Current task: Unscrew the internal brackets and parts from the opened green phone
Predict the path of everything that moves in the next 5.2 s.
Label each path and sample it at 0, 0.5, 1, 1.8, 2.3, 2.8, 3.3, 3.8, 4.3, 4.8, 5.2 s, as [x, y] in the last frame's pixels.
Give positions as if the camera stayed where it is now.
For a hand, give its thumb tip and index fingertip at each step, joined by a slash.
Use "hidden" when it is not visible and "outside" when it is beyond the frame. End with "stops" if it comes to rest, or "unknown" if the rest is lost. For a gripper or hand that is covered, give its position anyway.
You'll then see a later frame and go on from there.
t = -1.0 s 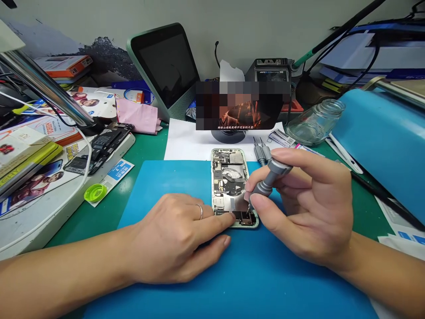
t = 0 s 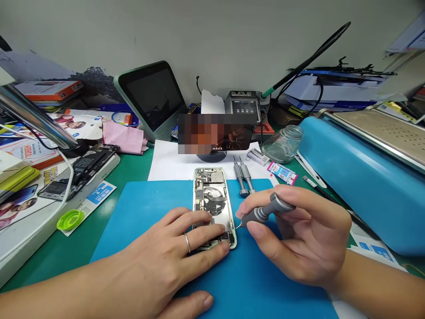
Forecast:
gray precision screwdriver: [266, 211] [254, 208] [250, 211] [247, 214] [246, 214] [248, 214] [247, 212] [246, 211] [246, 206] [246, 207] [245, 213]
right hand: [252, 220]/[273, 186] [246, 219]/[258, 185] [242, 224]/[251, 191] [241, 224]/[248, 195] [241, 222]/[248, 194] [243, 223]/[248, 191] [246, 225]/[251, 193] [243, 222]/[247, 185] [239, 216]/[244, 181] [240, 215]/[247, 183] [243, 224]/[247, 194]

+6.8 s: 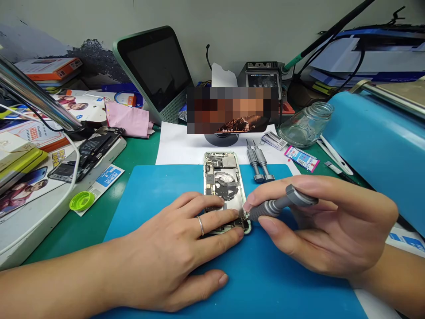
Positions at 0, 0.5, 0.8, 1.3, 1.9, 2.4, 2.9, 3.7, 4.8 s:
gray precision screwdriver: [278, 204] [285, 201] [305, 195] [260, 225] [262, 235] [260, 237] [258, 234] [269, 215] [293, 204]
small black phone speaker module: hidden hidden hidden [237, 224] [237, 224] [242, 229] [239, 227] [239, 201] [266, 196]
left hand: [225, 271]/[248, 233] [225, 272]/[252, 233] [224, 274]/[252, 234] [221, 256]/[239, 233] [218, 238]/[236, 217] [221, 253]/[249, 229] [216, 254]/[243, 240] [212, 227]/[234, 212] [216, 237]/[238, 225]
right hand: [262, 210]/[277, 173] [268, 207]/[291, 165] [281, 201]/[342, 137] [244, 227]/[238, 212] [241, 229]/[236, 221] [242, 232]/[236, 225] [240, 232]/[234, 221] [249, 206]/[242, 196] [273, 202]/[267, 197]

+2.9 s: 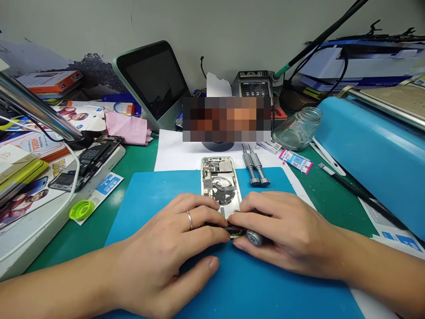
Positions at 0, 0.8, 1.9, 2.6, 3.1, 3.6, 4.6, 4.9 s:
gray precision screwdriver: [254, 237] [263, 218] [288, 206] [283, 207] [327, 190] [299, 193] [305, 171] [307, 165]
small black phone speaker module: [235, 230] [234, 204] [261, 199] [259, 202] stops
left hand: [213, 258]/[239, 243] [208, 232]/[229, 216] [213, 241]/[235, 229] [208, 255]/[225, 248] [196, 266]/[178, 283] [191, 238]/[177, 258] [199, 265]/[186, 287] [202, 268]/[187, 289]
right hand: [236, 235]/[231, 225] [244, 209]/[238, 200] [268, 204]/[262, 200] [267, 205]/[261, 202] [315, 184]/[283, 170] [319, 157]/[283, 178] [286, 165]/[308, 184] [296, 165]/[293, 139]

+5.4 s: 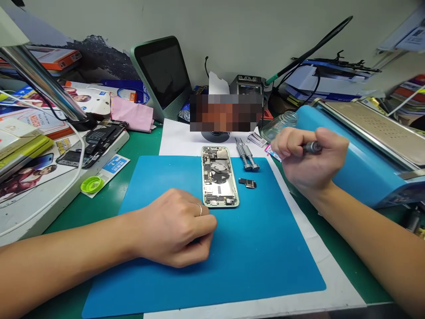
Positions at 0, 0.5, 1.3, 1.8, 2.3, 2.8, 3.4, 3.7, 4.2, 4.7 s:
gray precision screwdriver: [307, 148] [287, 157] [266, 167] [262, 154] stops
gray precision screwdriver: [248, 154] [248, 154] [254, 162] [262, 153] hidden hidden [240, 225] [257, 173] [239, 154] [223, 159]
left hand: [209, 228]/[195, 243] [208, 231]/[195, 247] [210, 229]/[197, 243] [211, 218]/[201, 234] [226, 218]/[229, 196] [222, 227]/[207, 250] [231, 227]/[205, 244] [225, 225]/[212, 235] [223, 230]/[219, 188] [224, 235]/[210, 193]
right hand: [312, 127]/[299, 156] [264, 149]/[277, 159] [253, 172]/[247, 169] [257, 159]/[250, 159] unknown

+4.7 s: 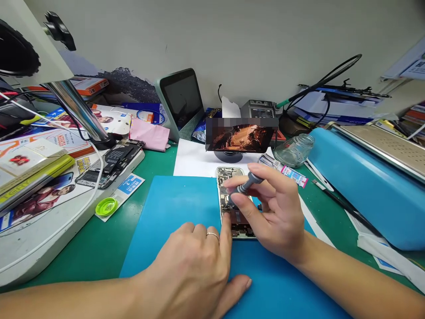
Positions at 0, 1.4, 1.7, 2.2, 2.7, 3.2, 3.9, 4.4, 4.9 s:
gray precision screwdriver: [244, 187] [236, 185] [235, 183] [235, 194] [235, 189] stops
left hand: [246, 276]/[226, 221] [251, 271]/[224, 224] [249, 270]/[226, 221] [245, 274]/[219, 249] [243, 274]/[219, 247] stops
right hand: [235, 196]/[247, 168] [229, 198]/[236, 169] [228, 194]/[234, 165] [226, 206]/[230, 183] [230, 199]/[232, 177] [233, 197]/[233, 171] [231, 196]/[232, 169] [228, 198]/[227, 174] [226, 200]/[226, 176]

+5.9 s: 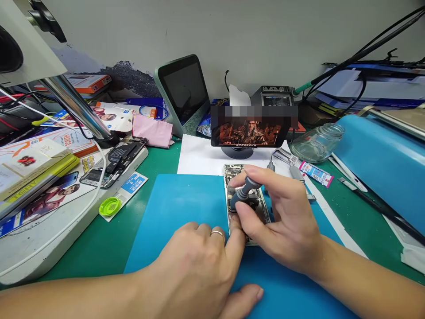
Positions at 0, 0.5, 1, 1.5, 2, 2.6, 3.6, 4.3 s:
right hand: [238, 203]/[242, 171] [237, 200]/[247, 166] [238, 201]/[249, 166] [238, 201]/[247, 167] [239, 200]/[246, 167] [241, 204]/[247, 167] [237, 204]/[237, 178] [237, 206]/[240, 171]

